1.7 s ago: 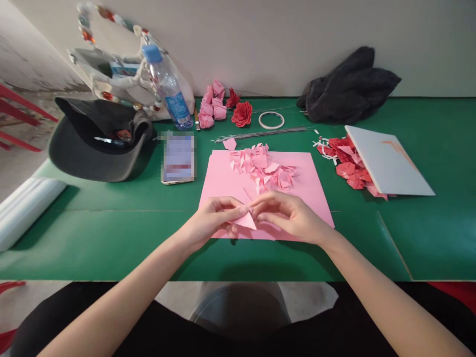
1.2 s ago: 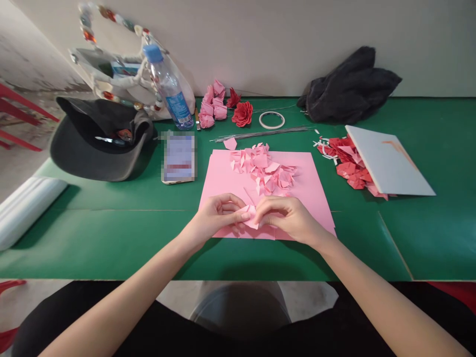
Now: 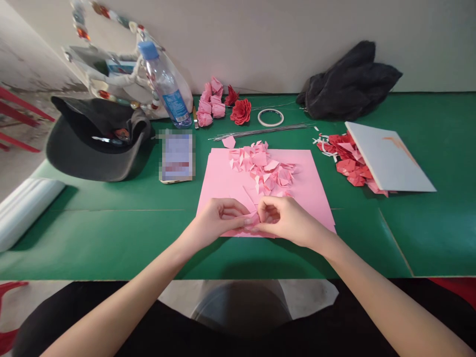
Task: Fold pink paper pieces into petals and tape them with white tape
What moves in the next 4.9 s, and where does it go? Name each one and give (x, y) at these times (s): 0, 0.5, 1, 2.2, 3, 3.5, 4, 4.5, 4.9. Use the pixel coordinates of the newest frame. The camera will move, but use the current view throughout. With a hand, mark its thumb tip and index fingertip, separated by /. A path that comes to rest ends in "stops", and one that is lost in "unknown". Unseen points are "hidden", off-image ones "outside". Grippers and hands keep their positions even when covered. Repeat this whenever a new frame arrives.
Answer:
small pink paper piece: (251, 220) (249, 216) (247, 210) (254, 211) (253, 211) (256, 217) (254, 218) (252, 217) (254, 212)
left hand: (256, 221)/(251, 219) (254, 229)/(249, 216) (251, 220)/(249, 199) (257, 213)/(254, 216) (253, 211)/(254, 213) (257, 215)/(254, 219) (255, 210)/(254, 216) stops
right hand: (255, 228)/(265, 223) (255, 229)/(265, 220) (257, 213)/(251, 201) (260, 204)/(254, 204) (262, 213)/(249, 214) (255, 211)/(255, 216) (256, 211)/(254, 213) (258, 214)/(254, 212) (259, 211)/(257, 209)

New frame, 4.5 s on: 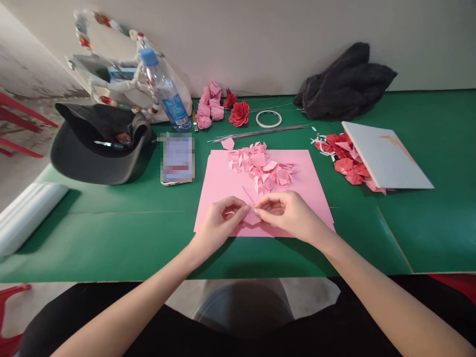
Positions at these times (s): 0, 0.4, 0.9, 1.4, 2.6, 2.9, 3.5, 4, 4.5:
small pink paper piece: (241, 194) (241, 194) (241, 194) (241, 194) (252, 210) (252, 211) (256, 215) stops
left hand: (251, 208)/(251, 214) (252, 210)/(251, 214) (248, 210)/(248, 215) (250, 212)/(249, 215) (249, 208)/(245, 203) (250, 206)/(249, 210) (258, 218)/(255, 217) stops
right hand: (257, 214)/(253, 212) (258, 211)/(256, 209) (251, 221)/(250, 222) (252, 220)/(250, 218) (257, 205)/(253, 198) (261, 204)/(254, 204) (257, 205)/(251, 205) (255, 210)/(252, 210) (255, 210)/(251, 211)

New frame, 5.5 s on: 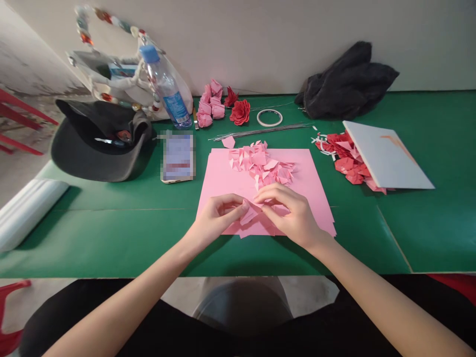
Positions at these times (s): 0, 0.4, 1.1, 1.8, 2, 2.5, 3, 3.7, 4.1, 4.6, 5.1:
small pink paper piece: (249, 213) (247, 216) (251, 210) (250, 213) (251, 212) (242, 220) (250, 213) (248, 212) (248, 208) (248, 207) (252, 210)
left hand: (252, 206)/(253, 210) (250, 203)/(253, 206) (252, 206)/(254, 204) (250, 206)/(252, 209) (250, 206)/(250, 209) (251, 210)/(247, 206) (247, 205)/(244, 198) (250, 209)/(242, 198) (254, 214)/(245, 202) (256, 215)/(243, 204) (259, 219)/(248, 203)
right hand: (261, 204)/(256, 207) (260, 210)/(252, 209) (253, 207)/(254, 204) (253, 209)/(253, 210) (256, 210)/(255, 211) (256, 230)/(249, 218) (256, 218)/(252, 221) (253, 219)/(255, 214) (255, 214)/(258, 212) (253, 216)/(267, 211) (266, 213)/(275, 204)

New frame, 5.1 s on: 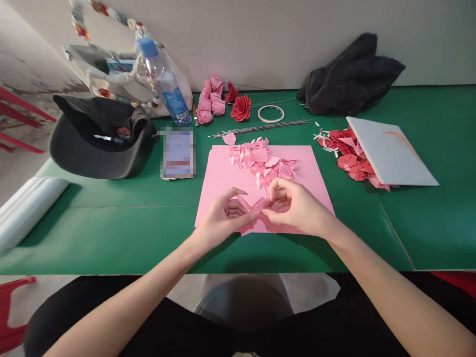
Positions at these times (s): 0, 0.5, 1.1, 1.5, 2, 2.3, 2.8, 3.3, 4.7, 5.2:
left hand: (260, 216)/(249, 200) (262, 217)/(261, 226) (261, 212)/(258, 223) (259, 212)/(260, 222) (258, 211)/(261, 220) (257, 210)/(258, 221) (254, 207)/(255, 221) (253, 205)/(255, 210) (257, 210)/(259, 222) (253, 206)/(257, 212)
right hand: (268, 211)/(276, 201) (258, 206)/(256, 205) (266, 209)/(256, 210) (257, 207)/(260, 208) (256, 206)/(259, 207) (258, 202)/(255, 203) (256, 204)/(254, 207) (256, 206)/(250, 198) (258, 206)/(254, 208) (256, 202)/(254, 205)

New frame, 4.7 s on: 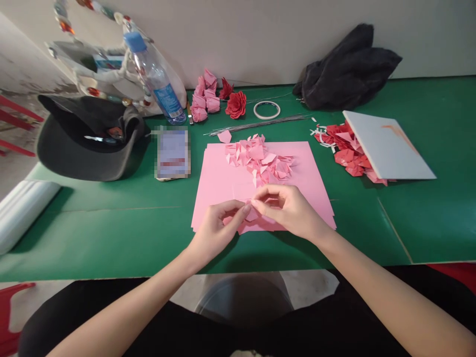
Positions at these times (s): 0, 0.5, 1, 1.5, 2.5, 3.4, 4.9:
small pink paper piece: (251, 212) (248, 209) (248, 209) (245, 205) (256, 193) hidden hidden
small pink paper piece: hidden hidden hidden hidden hidden (249, 208) (250, 176)
left hand: (253, 209)/(256, 220) (249, 204)/(254, 210) (243, 203)/(244, 212) (240, 198)/(240, 210) (251, 208)/(248, 196) (242, 207)/(241, 202) (246, 181)/(252, 179)
right hand: (254, 204)/(251, 206) (252, 200)/(250, 203) (254, 206)/(252, 206) (255, 200)/(253, 205) (263, 194)/(256, 186) (255, 202)/(253, 191) (247, 168)/(245, 169)

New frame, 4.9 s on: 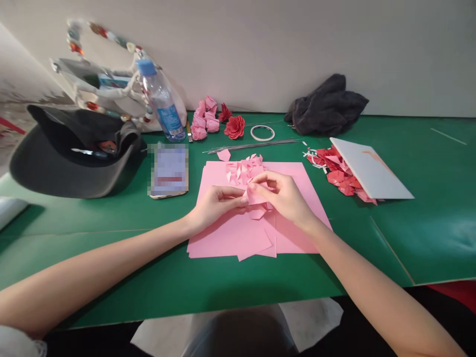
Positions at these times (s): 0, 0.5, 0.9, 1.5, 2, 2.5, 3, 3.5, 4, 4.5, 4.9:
small pink paper piece: (254, 195) (253, 201) (254, 201) (248, 195) (242, 196) (243, 198) (243, 199) (242, 199) (240, 197) (244, 198) (242, 194)
left hand: (251, 200)/(255, 198) (251, 201)/(254, 204) (251, 202)/(253, 203) (243, 193)/(244, 199) (241, 191)/(246, 196) (243, 192)/(244, 198) (243, 193)/(244, 197) (243, 193)/(243, 198) (239, 189)/(233, 187) (239, 192)/(242, 185) (238, 190)/(235, 188)
right hand: (252, 187)/(249, 188) (249, 189)/(248, 194) (246, 194)/(245, 193) (252, 188)/(254, 186) (247, 199)/(246, 202) (246, 194)/(247, 196) (245, 195)/(246, 197) (243, 197)/(242, 199) (253, 196)/(247, 187) (251, 200)/(246, 207) (244, 201)/(247, 199)

